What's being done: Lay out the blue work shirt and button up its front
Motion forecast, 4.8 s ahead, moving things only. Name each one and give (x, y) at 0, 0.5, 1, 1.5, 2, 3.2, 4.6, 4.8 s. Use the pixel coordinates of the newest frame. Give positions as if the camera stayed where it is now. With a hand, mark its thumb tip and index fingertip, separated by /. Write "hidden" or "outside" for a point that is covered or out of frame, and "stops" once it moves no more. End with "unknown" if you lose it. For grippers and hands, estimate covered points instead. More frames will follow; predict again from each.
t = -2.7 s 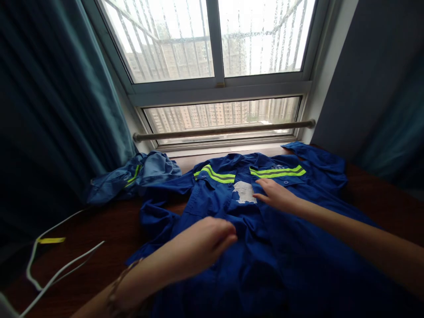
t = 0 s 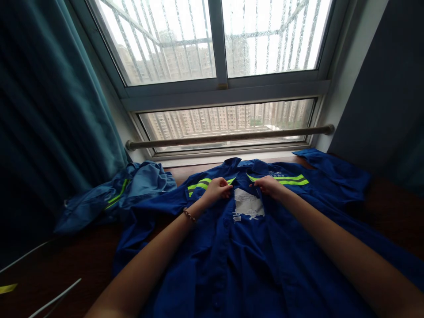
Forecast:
dark blue work shirt with neon stripes: (248, 231) (258, 231) (253, 233) stops
left hand: (234, 186)/(229, 187) (260, 188)/(255, 188) (253, 186)/(247, 185) (249, 187)/(246, 185) (250, 184)/(247, 187) (249, 188)/(247, 183) (247, 203)/(242, 206) (249, 202)/(246, 202)
right hand: (255, 185)/(251, 186) (256, 181)/(254, 182) (251, 183)/(250, 183) (251, 185)/(247, 185) (250, 187)/(251, 186) (253, 183)/(253, 186) (253, 215)/(258, 213) (253, 214)/(259, 213)

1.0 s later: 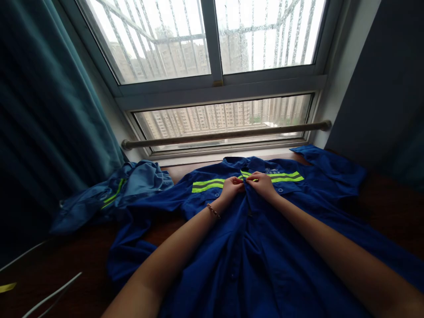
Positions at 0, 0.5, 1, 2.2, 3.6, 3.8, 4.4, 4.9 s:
left hand: (248, 183)/(243, 183) (245, 184)/(242, 183) (245, 181)/(242, 184) (245, 185)/(242, 180) (242, 200)/(237, 203) (244, 200)/(240, 199) stops
right hand: (247, 180)/(245, 180) (246, 182)/(243, 183) (245, 184)/(246, 183) (248, 180)/(249, 183) (248, 212)/(253, 210) (248, 211)/(254, 210) (247, 198)/(240, 199) (247, 195)/(241, 194)

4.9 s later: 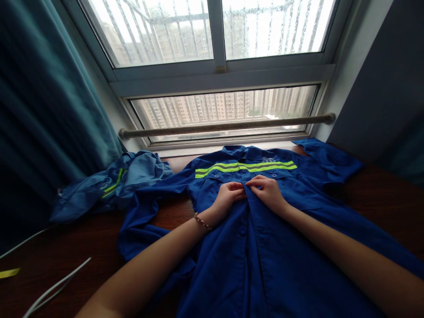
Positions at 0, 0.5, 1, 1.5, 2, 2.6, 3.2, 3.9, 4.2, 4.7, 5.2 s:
dark blue work shirt with neon stripes: (250, 221) (250, 222) (250, 222) (250, 222) (252, 217) (250, 211) (250, 216) (252, 233) stops
left hand: (248, 190)/(245, 187) (247, 188)/(243, 190) (245, 190)/(239, 187) (248, 193)/(242, 186) (242, 180)/(241, 174) (245, 207)/(239, 206) (245, 204)/(244, 206) (251, 206)/(248, 210) (250, 206)/(244, 209) (249, 204)/(243, 205) (245, 212)/(240, 200)
right hand: (251, 185)/(244, 185) (248, 192)/(249, 192) (245, 190)/(249, 191) (248, 186)/(252, 191) (250, 201)/(252, 200) (252, 212)/(259, 211) (253, 200)/(248, 197) (250, 210)/(251, 208) stops

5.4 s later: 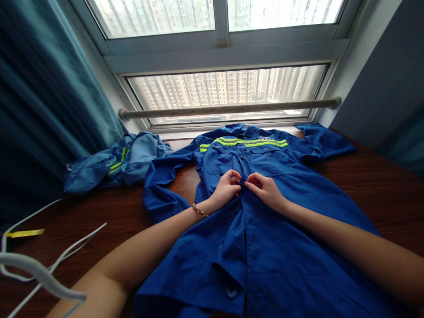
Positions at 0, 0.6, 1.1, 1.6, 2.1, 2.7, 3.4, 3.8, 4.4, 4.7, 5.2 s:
dark blue work shirt with neon stripes: (248, 205) (249, 205) (249, 205) (248, 204) (248, 203) (248, 183) (247, 187) (250, 191) (248, 193) stops
left hand: (240, 190)/(240, 179) (245, 186)/(243, 179) (248, 183)/(247, 186) unknown
right hand: (246, 184)/(247, 184) (248, 181)/(253, 184) (249, 183)/(250, 182) (247, 184)/(249, 184) (247, 179)/(253, 189) (235, 202)/(242, 198) (257, 193)/(258, 194) (250, 186)/(256, 184) (249, 205)/(259, 202) (251, 204)/(254, 202) (246, 219)/(245, 222)

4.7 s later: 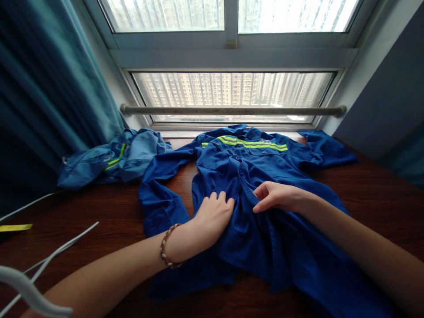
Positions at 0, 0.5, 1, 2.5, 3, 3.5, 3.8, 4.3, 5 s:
left hand: (227, 210)/(229, 207) (227, 192)/(220, 195) (204, 150)/(201, 154) (243, 198)/(239, 200) (239, 199)/(237, 200) (243, 202)/(240, 201) (246, 206)/(245, 205) (241, 203)/(242, 201) (243, 207)/(240, 207)
right hand: (255, 214)/(258, 211) (247, 228)/(246, 231) (244, 229)/(247, 228) unknown

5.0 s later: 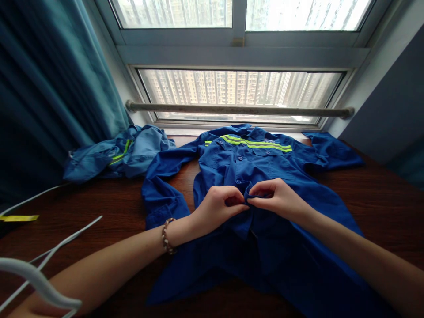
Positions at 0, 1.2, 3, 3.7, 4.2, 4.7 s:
right hand: (249, 201)/(246, 200) (248, 196)/(241, 197) (242, 200)/(242, 196) (248, 184)/(254, 199) (236, 216)/(235, 196) (251, 186)/(252, 181)

